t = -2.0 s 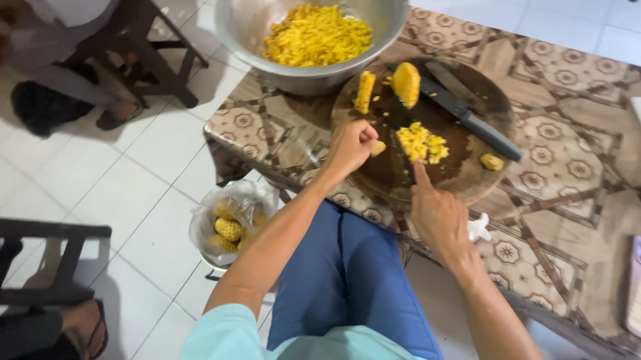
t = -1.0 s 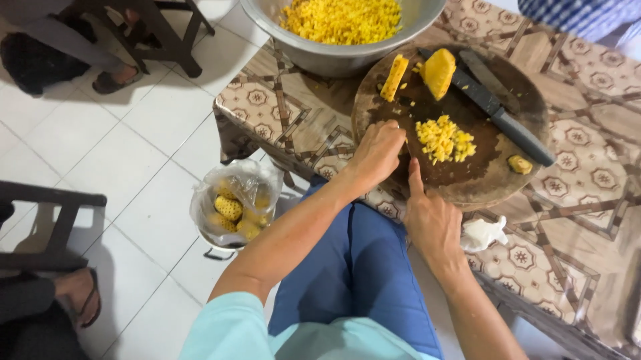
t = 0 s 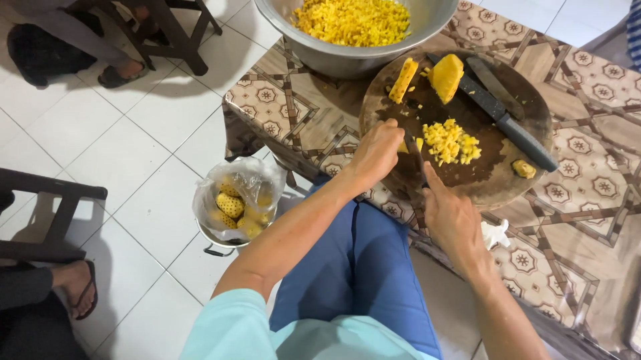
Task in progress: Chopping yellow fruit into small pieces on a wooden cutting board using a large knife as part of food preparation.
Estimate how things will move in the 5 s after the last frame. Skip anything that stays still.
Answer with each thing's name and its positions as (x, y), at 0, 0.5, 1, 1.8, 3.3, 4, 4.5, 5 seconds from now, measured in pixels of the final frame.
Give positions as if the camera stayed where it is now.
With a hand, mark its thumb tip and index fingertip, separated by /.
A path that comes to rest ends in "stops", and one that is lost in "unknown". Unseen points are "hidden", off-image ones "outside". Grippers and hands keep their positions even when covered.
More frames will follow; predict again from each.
dark-bladed paring knife: (415, 157) (412, 162) (432, 156) (436, 161) (408, 158) (408, 153) (417, 151) (426, 150)
left hand: (388, 150)/(392, 148) (388, 151)/(394, 145) (392, 149)/(408, 144) (390, 151)/(402, 142) (393, 144)/(393, 144) (395, 135)/(387, 139) (425, 142)/(420, 128) (430, 138)/(442, 129)
right hand: (429, 194)/(426, 165) (426, 190)/(421, 163) (452, 194)/(448, 166) (450, 199)/(448, 171) (430, 194)/(421, 166) (421, 195)/(413, 161) (419, 198)/(411, 163) (426, 193)/(417, 158)

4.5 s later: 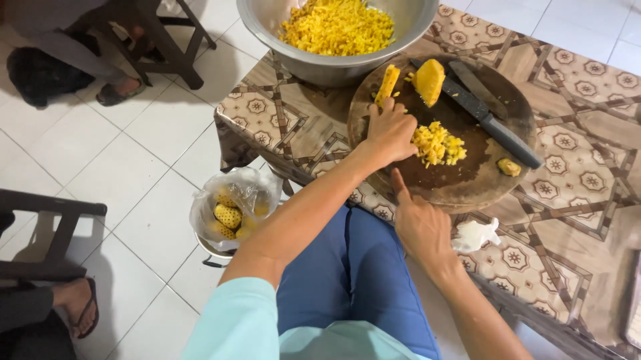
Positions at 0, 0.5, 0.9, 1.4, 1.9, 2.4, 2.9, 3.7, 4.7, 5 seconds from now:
dark-bladed paring knife: (400, 157) (408, 156) (415, 154) (409, 156) (409, 157) (428, 155) (431, 159) (438, 136) (431, 134) (431, 144)
pile of diced pineapple: (439, 145) (439, 145) (439, 145) (439, 145) (439, 145) (439, 145) (439, 145) (453, 133) (453, 141) (452, 138)
left hand: (411, 147)/(405, 134) (415, 143)/(425, 134) (386, 139)/(396, 134) (395, 144)/(389, 147) (391, 150)/(390, 142) (394, 148)/(393, 150) (398, 144)/(400, 137) (405, 111)/(411, 105) (385, 97)/(393, 85) (387, 103)/(401, 87)
right hand: (404, 203)/(395, 169) (411, 197)/(401, 164) (436, 196)/(428, 168) (427, 200)/(418, 165) (423, 203)/(419, 170) (442, 197)/(436, 166) (449, 199)/(438, 168) (454, 171)/(448, 154) (444, 172)/(440, 151) (444, 188)/(441, 162)

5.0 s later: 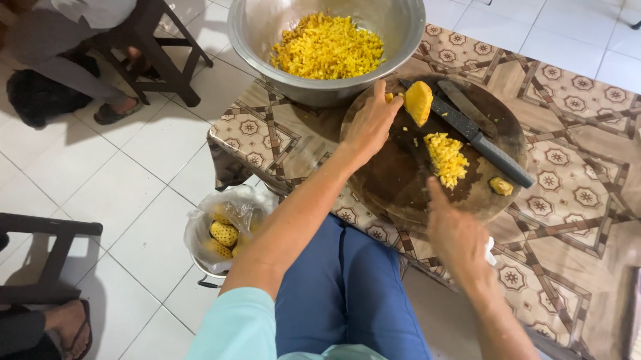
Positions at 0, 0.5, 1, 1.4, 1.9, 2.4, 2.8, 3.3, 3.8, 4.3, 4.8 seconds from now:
dark-bladed paring knife: (424, 165) (430, 163) (441, 170) (432, 171) (430, 175) (416, 175) (414, 180) (413, 175) (412, 181) (426, 176) (430, 168)
long tapered pineapple slice: (389, 100) (395, 101) (398, 126) (395, 167) (396, 164) (407, 177) (409, 182) (412, 185) (412, 184) (413, 180) (412, 179)
wedge-shaped pineapple slice: hidden hidden (408, 102) (403, 135) (395, 119) (388, 119) stops
left hand: (380, 123)/(394, 107) (383, 126)/(398, 112) (384, 127)/(397, 115) (391, 189)/(395, 158) (389, 144)/(387, 133) (395, 188)/(398, 166) (395, 172)/(399, 169) (396, 175)/(402, 169) (398, 180)/(403, 168) (398, 178)/(403, 167) (397, 174)/(399, 167)
right hand: (438, 210)/(435, 183) (447, 199)/(439, 178) (470, 211)/(459, 186) (451, 217)/(448, 189) (451, 219)/(446, 194) (441, 214)/(432, 187) (442, 217)/(429, 193) (433, 214)/(423, 190) (432, 230)/(425, 193) (436, 219)/(436, 192) (447, 213)/(443, 183)

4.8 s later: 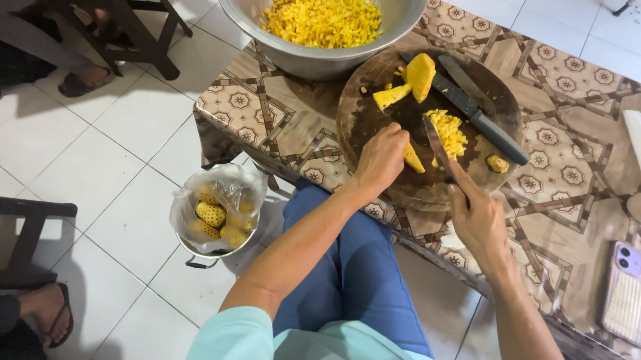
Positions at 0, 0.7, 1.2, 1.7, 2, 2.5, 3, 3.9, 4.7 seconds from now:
dark-bladed paring knife: (437, 146) (431, 129) (440, 162) (418, 145) (419, 152) (416, 155) (419, 158) (413, 148) (415, 154)
left hand: (398, 153)/(401, 146) (428, 151)/(429, 151) (421, 153)/(427, 144) (400, 145)/(398, 145) (401, 145)/(401, 144) (400, 147)/(402, 147) (401, 146)/(402, 145) stops
right hand: (452, 191)/(448, 162) (446, 178)/(448, 147) (452, 176)/(446, 151) (448, 185)/(435, 164) (450, 193)/(435, 167) (439, 197)/(429, 164) (443, 213)/(431, 173) (443, 187)/(431, 166) (442, 204)/(426, 168)

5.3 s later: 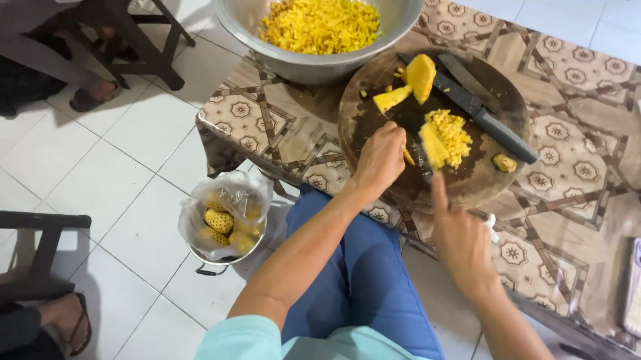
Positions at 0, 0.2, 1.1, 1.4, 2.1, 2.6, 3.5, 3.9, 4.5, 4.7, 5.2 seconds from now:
dark-bladed paring knife: (423, 162) (433, 148) (433, 160) (430, 159) (428, 170) (427, 165) (420, 166) stops
long tapered pineapple slice: (408, 156) (408, 156) hidden hidden hidden hidden (418, 155) (419, 160) (422, 160) (420, 164) hidden
left hand: (401, 147)/(399, 149) (401, 147)/(398, 150) (410, 158)/(412, 159) (410, 162)/(412, 168) (403, 163)/(411, 158) (398, 170)/(406, 158) (398, 169)/(406, 156) (397, 168)/(405, 156) stops
right hand: (446, 207)/(435, 170) (458, 189)/(452, 165) (456, 204)/(448, 174) (459, 215)/(443, 175) (456, 217)/(439, 177) (453, 211)/(438, 174) (445, 210)/(434, 172) (445, 206)/(430, 174) (443, 203)/(431, 167) (431, 210)/(429, 171) (440, 202)/(427, 168)

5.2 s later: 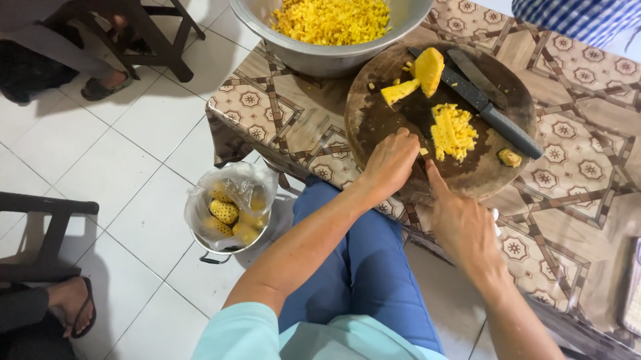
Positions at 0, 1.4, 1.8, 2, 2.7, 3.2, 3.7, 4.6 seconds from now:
left hand: (400, 161)/(408, 151) (399, 157)/(406, 150) (400, 158)/(404, 151) (398, 158)/(403, 151) (402, 158)/(404, 150) (397, 161)/(401, 151) (396, 165)/(399, 150) (431, 137)/(435, 115)
right hand: (445, 195)/(433, 161) (445, 182)/(433, 150) (442, 189)/(429, 152) (444, 190)/(432, 157) (430, 186)/(417, 156) (430, 184)/(419, 154) (435, 180)/(420, 149) (422, 211)/(412, 171)

